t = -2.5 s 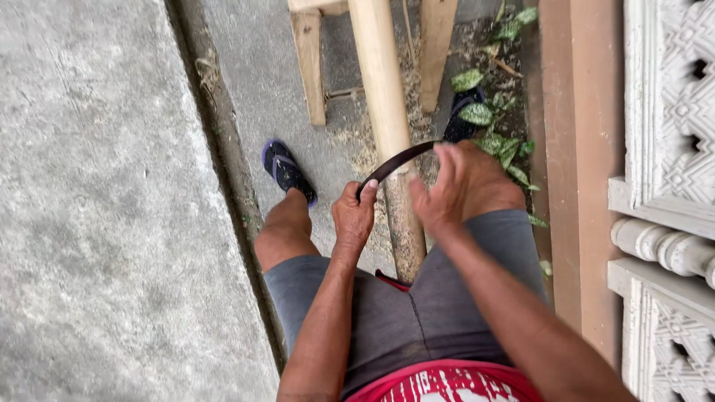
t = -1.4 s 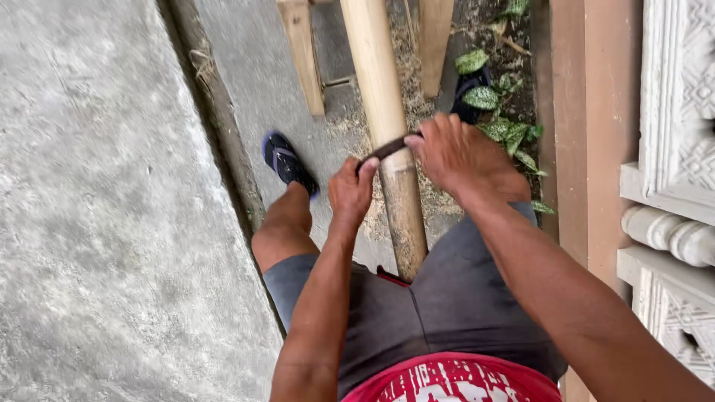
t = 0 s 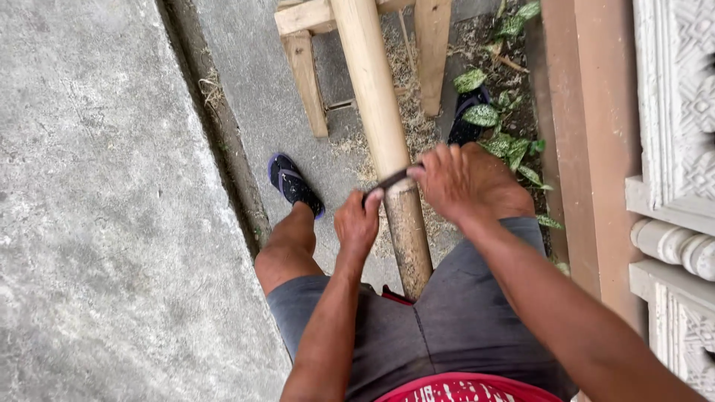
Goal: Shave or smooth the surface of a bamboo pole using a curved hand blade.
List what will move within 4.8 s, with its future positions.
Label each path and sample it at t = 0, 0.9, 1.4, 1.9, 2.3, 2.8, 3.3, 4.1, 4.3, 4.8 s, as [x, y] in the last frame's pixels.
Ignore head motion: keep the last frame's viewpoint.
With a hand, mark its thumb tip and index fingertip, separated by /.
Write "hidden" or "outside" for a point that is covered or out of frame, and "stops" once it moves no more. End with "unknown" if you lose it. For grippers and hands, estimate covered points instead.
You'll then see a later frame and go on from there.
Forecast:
curved hand blade: [390, 181] [401, 184] [383, 178] [324, 227] [327, 214] [325, 223] [312, 213] [305, 239] [302, 252] [300, 264]
bamboo pole: [387, 140] [387, 140] [387, 140] [370, 108] [360, 108] [367, 89] [341, 112] [380, 138] stops
left hand: [376, 191]/[371, 205] [393, 189]/[374, 202] [372, 187]/[365, 206] [323, 245]/[337, 258] [323, 231]/[337, 244] [320, 243]/[339, 251] [316, 233]/[326, 239] [324, 265]/[326, 255] [321, 283]/[324, 272] [319, 294]/[326, 290]
right hand: [408, 174]/[422, 169] [423, 177]/[426, 175] [409, 172]/[421, 165] [383, 179]/[419, 142] [345, 39]/outside outside [349, 60]/outside [397, 234]/[424, 199] [400, 247]/[423, 208] [410, 237]/[421, 217]

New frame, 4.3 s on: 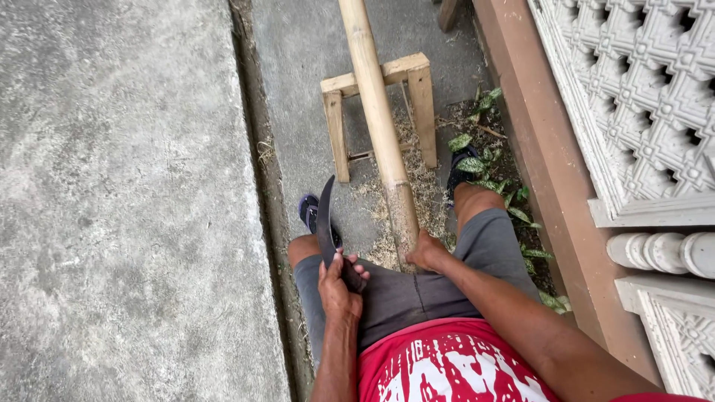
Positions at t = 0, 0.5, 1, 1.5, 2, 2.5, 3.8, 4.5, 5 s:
curved hand blade: [324, 229] [322, 234] [334, 209] [365, 222] [360, 221] [366, 222] [369, 236] [389, 200] [384, 172]
bamboo pole: [384, 136] [383, 139] [391, 126] [392, 129] [385, 131] [389, 141] [391, 166] [383, 159] [383, 159]
left hand: [336, 256]/[340, 250] [335, 262]/[341, 260] [349, 229]/[350, 228] [374, 236]/[376, 237] [371, 242]/[373, 243] [376, 245]/[376, 246] [366, 256]/[370, 264] [380, 203]/[376, 219] [375, 178]/[364, 189]
right hand: [405, 259]/[424, 229] [414, 255]/[424, 240] [406, 265]/[424, 246] [409, 260]/[424, 240] [398, 238]/[417, 217] [395, 215]/[411, 198] [416, 272]/[425, 256] [412, 195]/[416, 195] [404, 172]/[410, 170]

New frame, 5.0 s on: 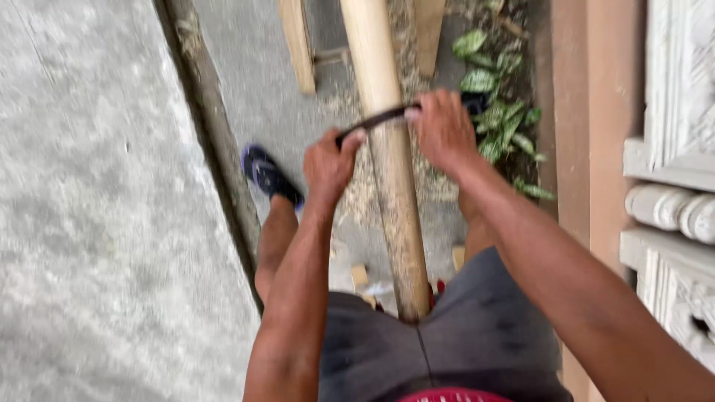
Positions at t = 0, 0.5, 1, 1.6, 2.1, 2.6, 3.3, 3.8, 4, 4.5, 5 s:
curved hand blade: [377, 119] [380, 136] [376, 135] [385, 131] [375, 131] [384, 141] [383, 153] [389, 177] [391, 183] [372, 122] [376, 133]
left hand: [364, 133]/[345, 141] [364, 148]/[346, 155] [363, 149]/[349, 164] [375, 141]/[356, 153] [364, 145]/[359, 149] [370, 152]/[353, 159] [370, 164]/[359, 175] [375, 190]/[360, 189] [376, 195]/[367, 194] [358, 136]/[346, 145] [363, 145]/[354, 157]
right hand: [407, 123]/[415, 116] [411, 131]/[418, 136] [410, 130]/[423, 129] [414, 132]/[421, 137] [409, 123]/[415, 118] [418, 127]/[423, 124] [417, 152]/[424, 153] [423, 178]/[429, 171] [423, 177]/[429, 174] [404, 115]/[407, 110] [407, 132]/[408, 127]

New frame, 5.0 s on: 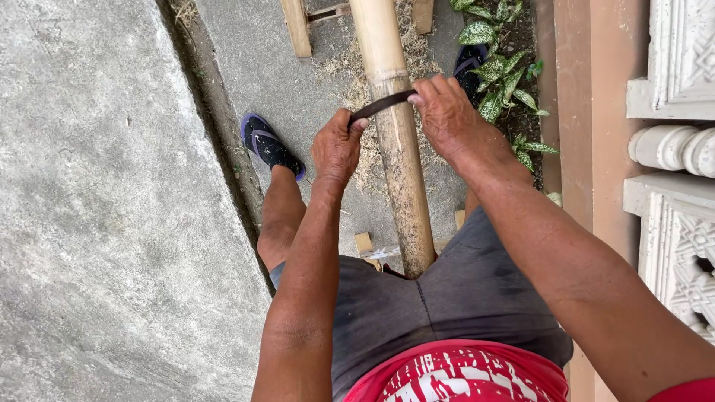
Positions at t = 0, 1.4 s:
curved hand blade: [380, 105] [379, 87]
left hand: [367, 119]/[358, 131] [366, 98]/[354, 111]
right hand: [412, 103]/[413, 98] [411, 77]/[417, 71]

